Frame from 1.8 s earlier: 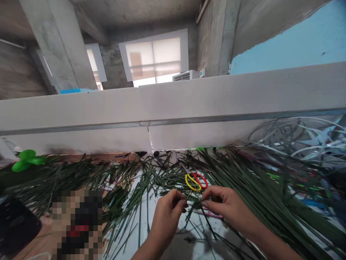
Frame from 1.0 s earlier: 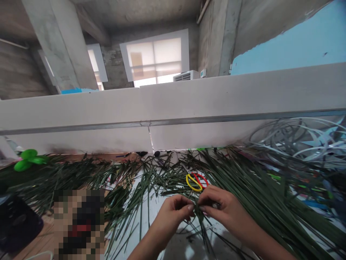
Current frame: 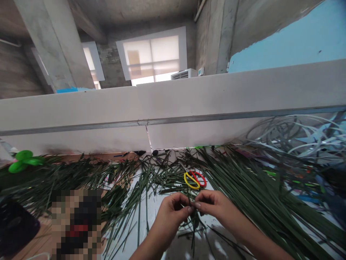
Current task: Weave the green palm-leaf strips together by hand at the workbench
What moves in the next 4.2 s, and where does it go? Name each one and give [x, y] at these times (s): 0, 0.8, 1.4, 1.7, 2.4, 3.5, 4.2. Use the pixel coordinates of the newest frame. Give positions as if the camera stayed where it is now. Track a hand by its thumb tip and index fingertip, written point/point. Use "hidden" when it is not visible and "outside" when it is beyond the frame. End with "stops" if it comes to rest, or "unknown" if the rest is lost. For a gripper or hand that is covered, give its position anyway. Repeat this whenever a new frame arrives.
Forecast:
left hand: [198, 209]/[191, 209] [193, 205]/[194, 207] [194, 202]/[190, 216] [192, 203]/[196, 207] [193, 209]/[191, 206] [185, 212]/[191, 205] [188, 209]/[190, 207]
right hand: [193, 204]/[196, 208] [196, 205]/[196, 210] [196, 204]/[193, 201] [198, 201]/[196, 204] [195, 203]/[197, 210] [197, 213]/[197, 215] [194, 211]/[193, 210]

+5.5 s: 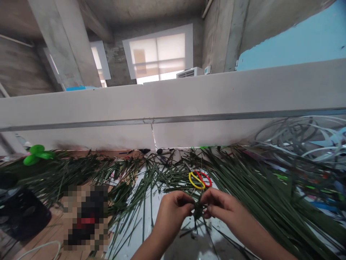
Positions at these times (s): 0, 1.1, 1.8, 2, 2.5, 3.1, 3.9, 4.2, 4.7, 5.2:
woven green palm-leaf figure: [198, 210] [194, 202] [197, 203] [197, 201] [196, 199] [200, 205] [194, 198] [194, 200] [196, 202] [199, 201]
left hand: [192, 207]/[195, 205] [188, 200]/[192, 196] [186, 204]/[193, 200] [185, 204]/[191, 199] [184, 202]/[189, 200] [198, 204]/[193, 202] [196, 201]/[191, 199] [197, 204]/[190, 201] [198, 202]/[192, 201] [199, 206]/[191, 201]
right hand: [206, 208]/[204, 207] [204, 198]/[201, 193] [209, 194]/[206, 191] [213, 192]/[208, 189] [215, 190]/[213, 187] [211, 188]/[209, 185] [212, 182]/[209, 172] [203, 203]/[198, 197] [201, 202]/[201, 199] [202, 193]/[204, 197]

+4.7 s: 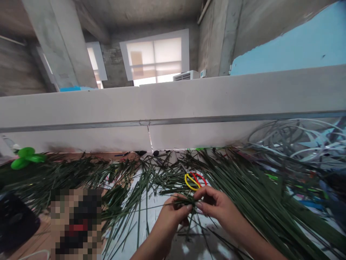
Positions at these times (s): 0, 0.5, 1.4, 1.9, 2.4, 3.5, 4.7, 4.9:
woven green palm-leaf figure: [191, 204] [194, 203] [192, 205] [193, 202] [189, 207] [191, 216] stops
left hand: [193, 204]/[187, 203] [194, 208]/[187, 203] [192, 203]/[190, 204] [192, 202]/[190, 201] [189, 200]/[189, 207] [192, 208]/[195, 217] [187, 216]/[194, 212] [186, 216]/[195, 212]
right hand: [196, 204]/[196, 201] [197, 195]/[198, 199] [193, 206]/[196, 206] [197, 198]/[198, 198] [193, 206]/[191, 204] [194, 205]/[191, 196] [195, 216]/[193, 213] [195, 215]/[195, 214]

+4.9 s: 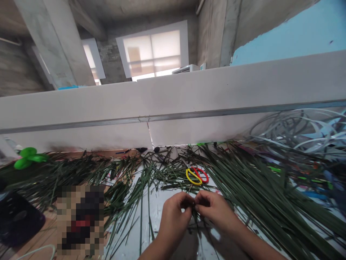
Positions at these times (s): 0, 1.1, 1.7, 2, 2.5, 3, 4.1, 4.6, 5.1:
woven green palm-leaf figure: [194, 211] [195, 206] [196, 204] [197, 205] [196, 202] [193, 193] [195, 206] [199, 211] [196, 193]
left hand: [187, 210]/[196, 205] [188, 203]/[191, 202] [184, 202]/[189, 203] [183, 202]/[188, 203] [183, 199]/[185, 198] [189, 191]/[190, 185] [196, 201]/[197, 197] [203, 211]/[200, 206] [187, 187]/[186, 188]
right hand: [197, 208]/[197, 207] [202, 204]/[201, 202] [206, 207]/[205, 207] [206, 208]/[206, 208] [207, 205]/[205, 205] [203, 187]/[200, 193] [199, 196]/[201, 199] [197, 194]/[199, 198] [204, 182]/[204, 185]

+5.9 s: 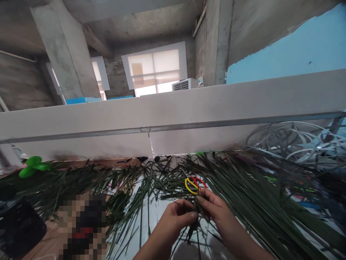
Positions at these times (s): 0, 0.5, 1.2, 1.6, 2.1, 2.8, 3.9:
woven green palm-leaf figure: [195, 217] [193, 216] [187, 209] [188, 210] [186, 207] [172, 241] outside
pink thread snips: [208, 217] [208, 217] [208, 217] [208, 217] [208, 217] hidden outside
left hand: [200, 214]/[194, 212] [198, 207]/[194, 215] [188, 198]/[186, 208] [190, 200]/[188, 207] [189, 201]/[187, 201] [177, 230]/[171, 222] outside
right hand: [196, 195]/[198, 200] [195, 196]/[196, 199] [191, 203]/[195, 208] [191, 205]/[195, 210] [197, 197]/[198, 200] unknown

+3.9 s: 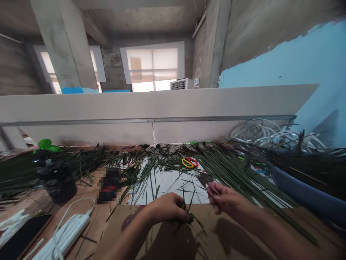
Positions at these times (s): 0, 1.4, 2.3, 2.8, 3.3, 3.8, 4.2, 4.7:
woven green palm-leaf figure: [185, 216] [184, 209] [182, 201] [178, 191] [178, 192] [177, 191] [177, 190] [174, 185]
pink thread snips: [212, 191] [196, 194] [194, 189] [199, 193] [198, 198] [198, 198] [197, 197] [195, 194]
left hand: [190, 222]/[184, 219] [183, 213]/[180, 211] [183, 203]/[180, 202] [181, 191]/[180, 193] [181, 193]/[179, 194] [181, 192]/[179, 192] [180, 191]/[178, 191] [178, 183]/[175, 183]
right hand: [214, 196]/[210, 193] [196, 194]/[200, 201] [193, 187]/[200, 196] [198, 192]/[204, 201] [198, 196]/[204, 204] [196, 196]/[202, 205] [196, 195]/[201, 204] [193, 192]/[198, 203]

